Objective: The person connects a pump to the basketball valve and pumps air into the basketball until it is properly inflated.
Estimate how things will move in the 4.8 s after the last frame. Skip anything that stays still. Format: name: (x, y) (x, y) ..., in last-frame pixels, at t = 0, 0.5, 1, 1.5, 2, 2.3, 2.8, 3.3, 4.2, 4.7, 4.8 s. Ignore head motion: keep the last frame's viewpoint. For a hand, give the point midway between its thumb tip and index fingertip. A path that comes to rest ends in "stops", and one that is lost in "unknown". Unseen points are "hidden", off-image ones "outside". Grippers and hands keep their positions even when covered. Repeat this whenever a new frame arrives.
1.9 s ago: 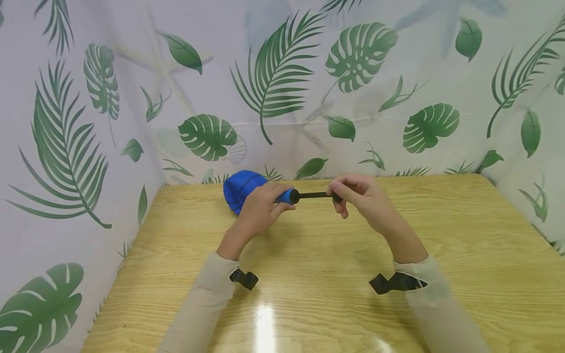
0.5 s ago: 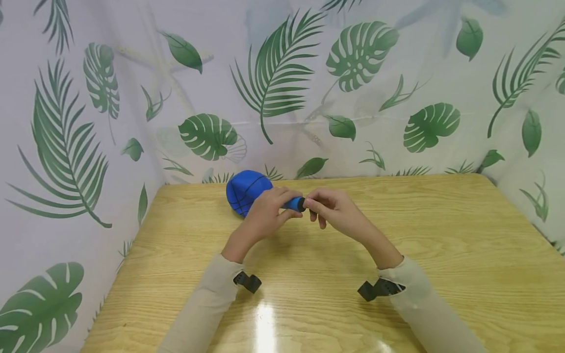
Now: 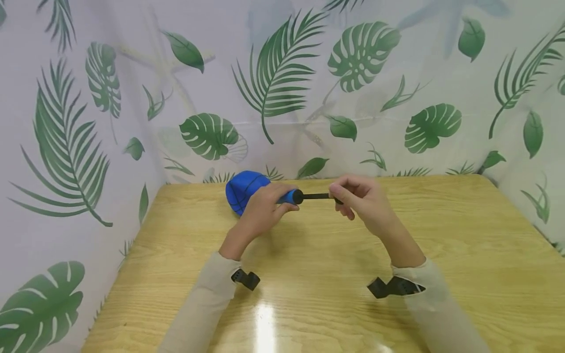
right hand: (334, 193) (332, 192) (317, 203) (314, 203) (329, 195) (329, 196) (317, 203) (322, 201) (317, 200) (317, 201) (322, 198)

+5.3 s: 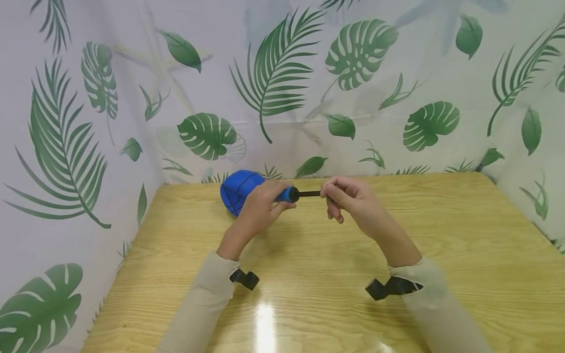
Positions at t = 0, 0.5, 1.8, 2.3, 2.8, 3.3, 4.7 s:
blue and black hand pump: (286, 194) (294, 202) (290, 196) (296, 200) (293, 197) (289, 195) (288, 196)
left hand: (303, 194) (311, 203) (309, 191) (314, 196) (311, 193) stops
right hand: (329, 193) (313, 200) (338, 183) (318, 195) (335, 184) (334, 183) (331, 186)

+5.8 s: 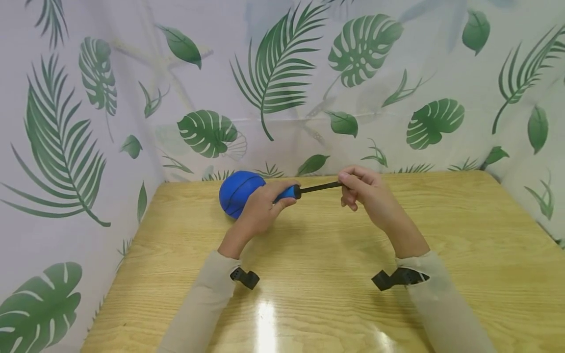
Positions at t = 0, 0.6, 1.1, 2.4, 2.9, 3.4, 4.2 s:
blue and black hand pump: (287, 193) (295, 199) stops
left hand: (305, 190) (312, 195) stops
right hand: (342, 182) (325, 191) stops

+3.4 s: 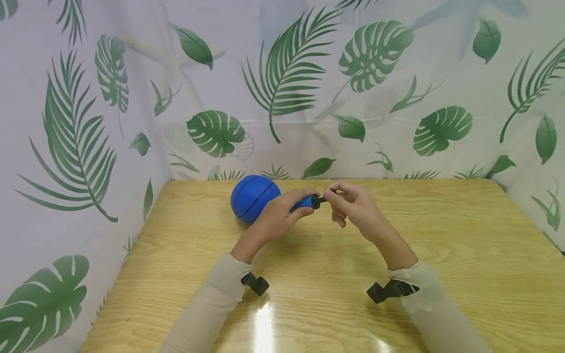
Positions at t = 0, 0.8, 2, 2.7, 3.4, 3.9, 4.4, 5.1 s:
right hand: (329, 196) (330, 196) (334, 194) (344, 188) (326, 199) (354, 183) (359, 180) (335, 191)

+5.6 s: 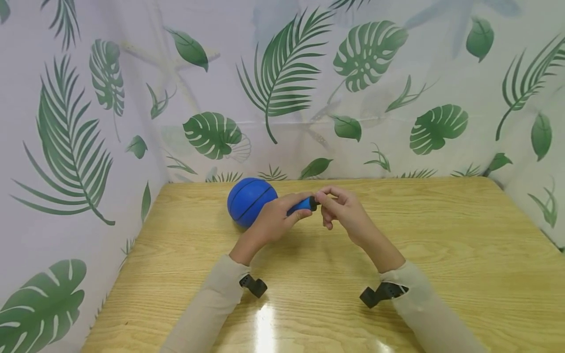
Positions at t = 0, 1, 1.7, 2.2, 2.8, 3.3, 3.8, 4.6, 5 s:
small blue basketball: (252, 203) (249, 203) (251, 204) (251, 203) (248, 202) (248, 205) (253, 206) (244, 201) (238, 198)
blue and black hand pump: (302, 205) (297, 202) (302, 206) (301, 205) (299, 204) (299, 204) (304, 207) (296, 200) (286, 194)
left hand: (319, 201) (314, 197) (319, 202) (318, 201) (315, 199) (315, 199) (321, 203) (311, 197) (303, 191)
right hand: (322, 197) (356, 174) (325, 194) (325, 193) (348, 179) (349, 180) (335, 189) (341, 187) (346, 181)

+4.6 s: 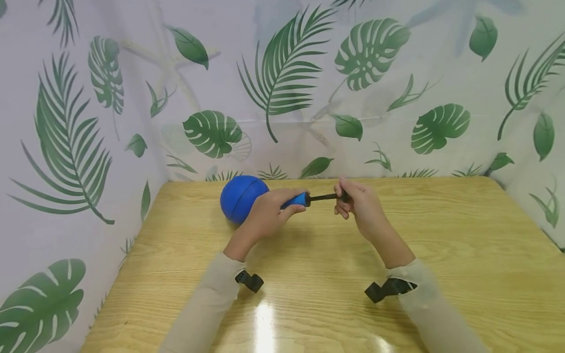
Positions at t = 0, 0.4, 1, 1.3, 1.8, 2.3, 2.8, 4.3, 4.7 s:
blue and black hand pump: (297, 200) (286, 193) (300, 204) (300, 203) (293, 197) (295, 199) (303, 205) (297, 201) (298, 201)
right hand: (342, 187) (348, 181) (327, 195) (327, 195) (342, 185) (344, 185) (329, 195) (345, 185) (346, 185)

